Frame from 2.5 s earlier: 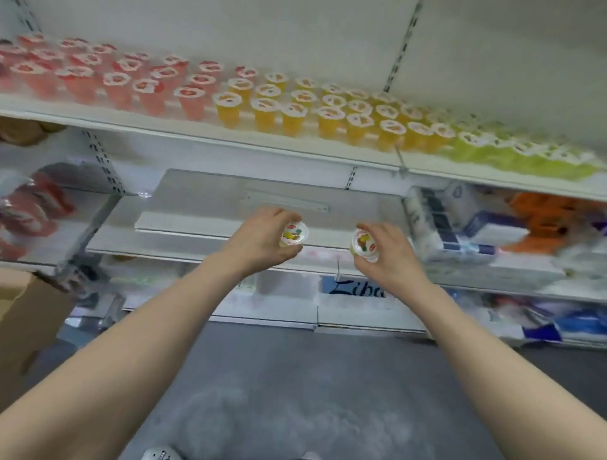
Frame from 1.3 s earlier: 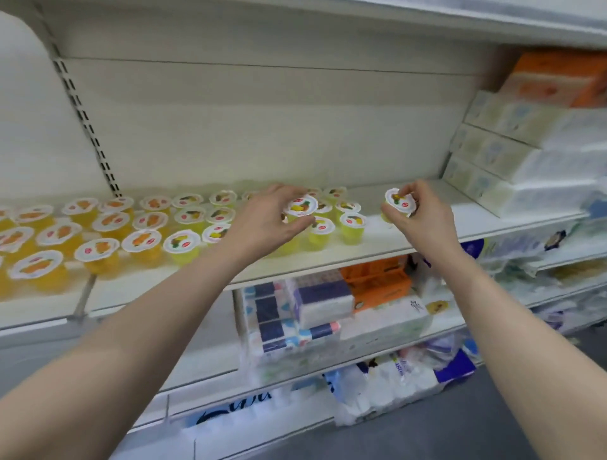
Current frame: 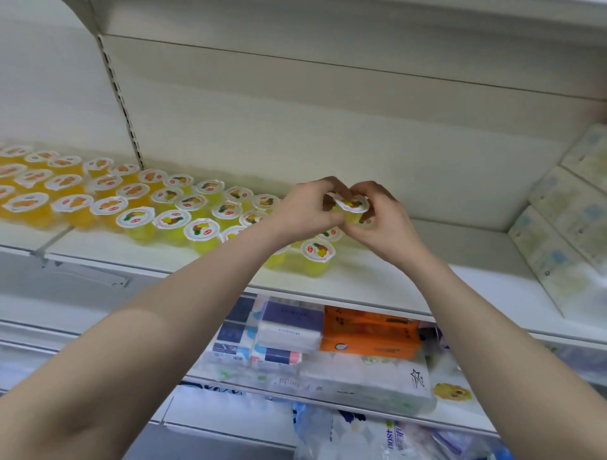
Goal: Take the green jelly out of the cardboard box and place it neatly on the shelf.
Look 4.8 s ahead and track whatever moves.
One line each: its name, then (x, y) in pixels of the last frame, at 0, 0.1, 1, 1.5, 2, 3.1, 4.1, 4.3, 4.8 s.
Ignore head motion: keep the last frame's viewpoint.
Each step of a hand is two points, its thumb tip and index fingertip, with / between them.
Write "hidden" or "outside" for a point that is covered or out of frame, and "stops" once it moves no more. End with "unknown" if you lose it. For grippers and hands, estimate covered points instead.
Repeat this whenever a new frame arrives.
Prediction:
green jelly cup: (351, 208) (364, 220) (360, 246) stops
left hand: (341, 215)/(348, 202) (327, 222)/(338, 208) (282, 227)/(294, 216) (49, 241)/(66, 225) outside outside outside outside outside
right hand: (342, 221)/(349, 199) (354, 232)/(362, 211) (351, 239)/(358, 227) (123, 226)/(141, 206) outside outside outside outside outside

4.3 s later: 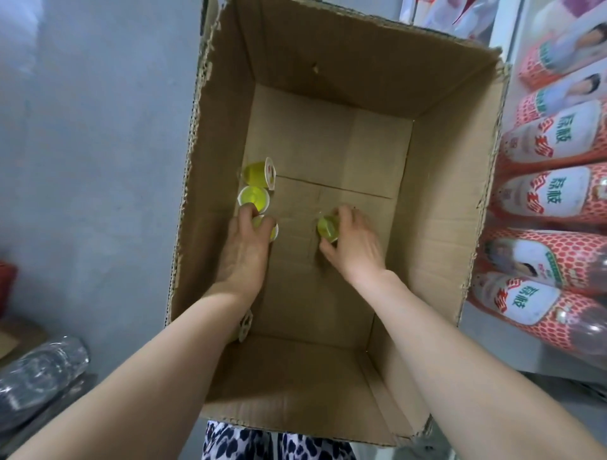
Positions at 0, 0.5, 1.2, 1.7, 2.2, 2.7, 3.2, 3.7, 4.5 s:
green jelly cup: (327, 229) (357, 255) hidden hidden hidden hidden hidden hidden hidden
green jelly cup: (268, 229) (296, 257) outside hidden hidden hidden hidden hidden hidden
left hand: (257, 243)/(267, 220) (293, 259)/(288, 232) outside unknown
right hand: (323, 238)/(335, 214) (349, 266)/(366, 237) outside unknown

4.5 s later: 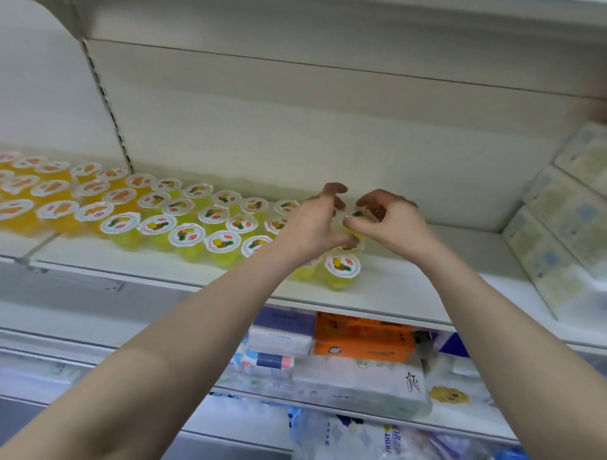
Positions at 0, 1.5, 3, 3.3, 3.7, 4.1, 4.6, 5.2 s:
left hand: (357, 241)/(344, 194) (0, 272)/(3, 238) outside outside outside outside outside outside
right hand: (346, 219)/(358, 205) (67, 250)/(86, 214) outside outside outside outside outside outside

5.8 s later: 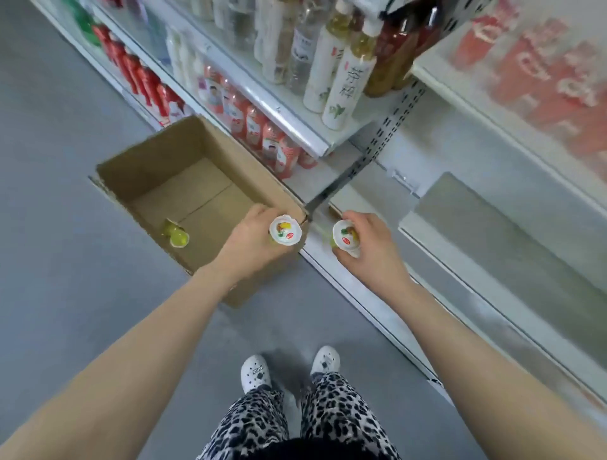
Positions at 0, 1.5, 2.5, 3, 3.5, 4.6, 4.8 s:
green jelly cup: (345, 237) outside outside outside hidden hidden hidden
green jelly cup: (285, 230) outside outside outside outside outside hidden
left hand: (296, 244)/(292, 220) outside outside outside outside outside outside
right hand: (336, 250)/(341, 219) outside outside outside outside outside outside

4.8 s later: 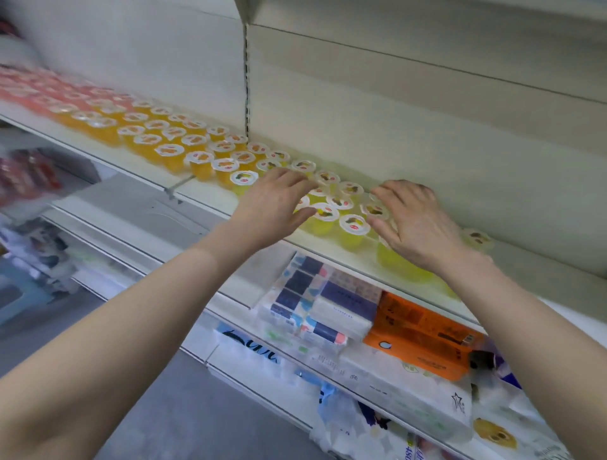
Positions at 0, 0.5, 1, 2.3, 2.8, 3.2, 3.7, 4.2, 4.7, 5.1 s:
green jelly cup: hidden hidden outside outside outside outside outside outside outside (44, 206)
left hand: (314, 209)/(309, 188) (75, 186)/(81, 166) outside outside outside outside outside outside outside outside
right hand: (371, 216)/(376, 194) (129, 186)/(140, 162) outside outside outside outside outside outside outside (15, 207)/(42, 188)

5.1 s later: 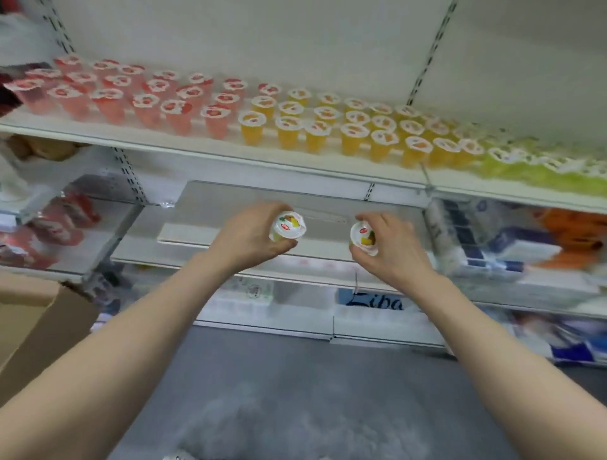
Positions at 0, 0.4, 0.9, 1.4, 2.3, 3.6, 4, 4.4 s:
green jelly cup: (363, 236) (562, 249) outside outside outside outside stops
green jelly cup: (288, 227) (496, 225) outside outside outside outside outside outside
left hand: (294, 242)/(291, 214) (492, 241)/(486, 206) outside outside outside outside outside outside
right hand: (353, 245)/(358, 218) (535, 258)/(545, 227) outside outside outside outside outside outside

